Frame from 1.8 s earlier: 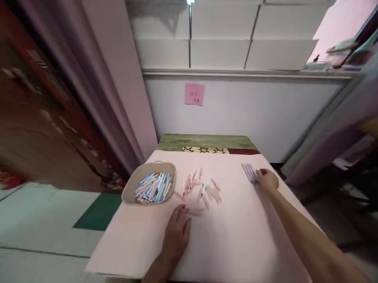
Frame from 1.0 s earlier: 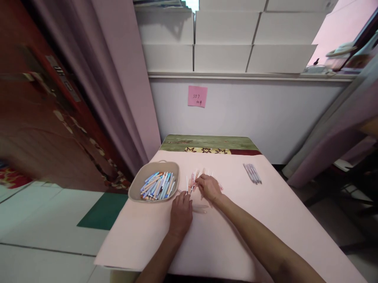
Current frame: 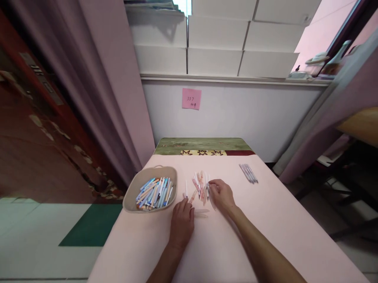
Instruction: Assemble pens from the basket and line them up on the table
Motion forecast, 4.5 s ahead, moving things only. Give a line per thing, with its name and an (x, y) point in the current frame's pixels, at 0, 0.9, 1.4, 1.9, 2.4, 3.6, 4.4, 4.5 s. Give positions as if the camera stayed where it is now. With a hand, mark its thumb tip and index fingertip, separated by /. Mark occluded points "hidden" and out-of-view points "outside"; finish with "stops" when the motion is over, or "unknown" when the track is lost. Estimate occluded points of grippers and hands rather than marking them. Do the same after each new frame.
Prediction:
white pen refill: hidden (209, 184) (209, 184) (208, 183) hidden (221, 178) (226, 178) (225, 179)
left hand: (192, 208)/(194, 208) (206, 193)/(206, 182) (211, 195)/(210, 188) (205, 184)/(206, 184) (209, 179)/(208, 177) (208, 181)/(207, 182) (204, 202)/(203, 200) (201, 199)/(201, 196)
right hand: (213, 185)/(209, 184) (226, 177)/(223, 177) (220, 184)/(219, 185) (223, 184)/(219, 186) (222, 183)/(219, 185) (223, 181)/(222, 185) (226, 184)/(224, 179) (226, 184)/(223, 180)

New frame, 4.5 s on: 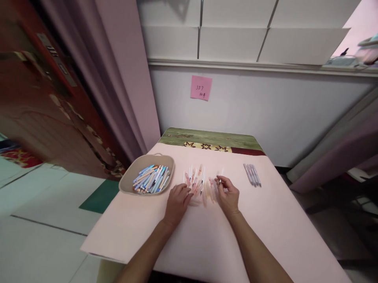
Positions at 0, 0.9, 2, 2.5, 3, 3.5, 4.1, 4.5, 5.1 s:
white pen refill: (221, 177) (226, 174) (232, 174) (225, 177) (226, 178) (226, 179) (224, 179) (221, 180) (220, 179)
pink pen barrel: hidden hidden hidden hidden (183, 184) (183, 186) (182, 186) (190, 180) (195, 185)
left hand: (191, 193)/(193, 190) (184, 191)/(191, 187) (181, 194)/(184, 191) (190, 204)/(192, 205) (192, 200)/(193, 200) (182, 187)/(184, 188) (184, 187)/(181, 189) (197, 179)/(195, 182) (198, 183)/(198, 182)
right hand: (220, 182)/(218, 177) (225, 178)/(223, 175) (232, 176)/(229, 173) (224, 178)/(224, 179) (228, 175)/(227, 173) (228, 175)/(225, 180) (226, 176)/(223, 180) (223, 176)/(219, 177) (224, 178)/(219, 178)

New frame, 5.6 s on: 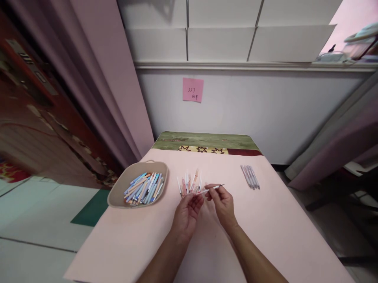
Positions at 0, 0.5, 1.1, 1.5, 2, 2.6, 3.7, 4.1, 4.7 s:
white pen refill: (210, 189) (182, 194) (186, 196) (184, 193) (189, 192) (189, 190) hidden hidden hidden
pink pen barrel: (193, 196) (174, 195) (179, 197) (178, 196) (178, 192) (177, 189) (186, 190) stops
translucent pink pen front section: hidden (210, 201) (210, 201) (210, 200) (214, 195) (208, 191) (202, 194) stops
left hand: (194, 194)/(194, 193) (179, 192)/(177, 191) (182, 197)/(182, 196) (180, 196)/(179, 193) (181, 192)/(182, 191) (181, 187)/(182, 187) (190, 187)/(191, 188) stops
right hand: (212, 190)/(208, 189) (219, 190)/(221, 196) (211, 204)/(216, 207) (211, 204)/(216, 205) (215, 195)/(215, 197) (213, 194)/(213, 193) (209, 192)/(208, 201) (209, 191)/(207, 200) (207, 194)/(206, 201)

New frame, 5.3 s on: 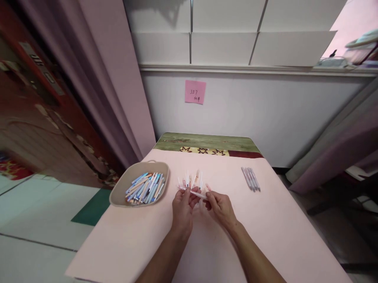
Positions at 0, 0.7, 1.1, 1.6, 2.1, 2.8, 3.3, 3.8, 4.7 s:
pink pen barrel: (187, 190) (186, 191) (192, 188) (238, 173) (241, 174) stops
translucent pink pen front section: (202, 197) (202, 197) (204, 196) (242, 180) (244, 182) (246, 186) stops
white pen refill: hidden hidden hidden (179, 186) (179, 186) hidden hidden (183, 176) (220, 188)
left hand: (191, 188)/(190, 189) (189, 187)/(188, 190) (195, 188)/(191, 185) (180, 199)/(179, 192) (180, 204)/(181, 203) (179, 189)/(182, 188) (185, 186)/(180, 188) (184, 182)/(182, 184) (198, 197)/(199, 197)
right hand: (207, 195)/(206, 204) (203, 200)/(203, 197) (207, 198)/(205, 197) (246, 183)/(246, 184) (241, 182)/(242, 183) (212, 190)/(213, 194) (212, 190)/(212, 193) (212, 190)/(212, 194) (219, 184)/(218, 187)

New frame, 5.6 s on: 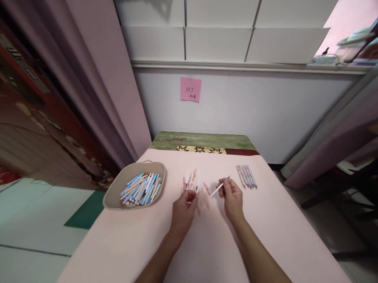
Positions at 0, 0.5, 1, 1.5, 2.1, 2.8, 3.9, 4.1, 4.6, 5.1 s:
white pen refill: (219, 187) (221, 191) (215, 185) (216, 184) (188, 182) (169, 193) (169, 197) (177, 200) (181, 201) (183, 201)
translucent pink pen front section: (191, 197) (192, 198) (192, 198) (193, 198) (185, 197) (169, 205) (169, 206) (173, 206) (175, 209) (177, 208)
pink pen barrel: hidden hidden hidden hidden hidden hidden (186, 195) (197, 185) (196, 189) (197, 189)
left hand: (198, 198)/(198, 198) (198, 198)/(199, 195) (199, 199)/(200, 198) (199, 200)/(201, 198) (192, 197)/(192, 195) (173, 202)/(172, 198) (169, 206)/(171, 201) (175, 210)/(177, 204) (178, 211)/(181, 204) (179, 212)/(181, 205)
right hand: (226, 180)/(220, 183) (221, 181)/(221, 176) (220, 182)/(215, 183) (217, 183)/(212, 185) (210, 189)/(206, 183) (196, 195)/(191, 194) (183, 195)/(185, 201) (194, 188)/(195, 191) (190, 192)/(194, 194) (191, 193)/(196, 195)

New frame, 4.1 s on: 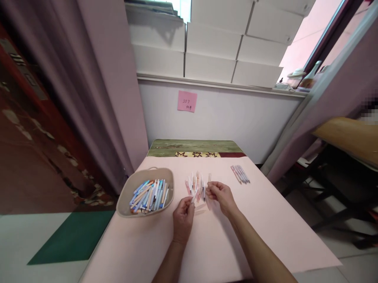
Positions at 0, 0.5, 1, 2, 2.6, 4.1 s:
translucent pink pen front section: (190, 204) (192, 206) (193, 204) (195, 203) (196, 202) (199, 200)
pink pen barrel: (209, 182) (212, 183) (212, 183) (208, 188) (207, 189) (209, 192)
right hand: (209, 184)/(207, 187) (208, 186)/(209, 188) (209, 187)/(211, 189) (204, 192)/(206, 195) (201, 195)/(203, 198) (200, 197)/(204, 199)

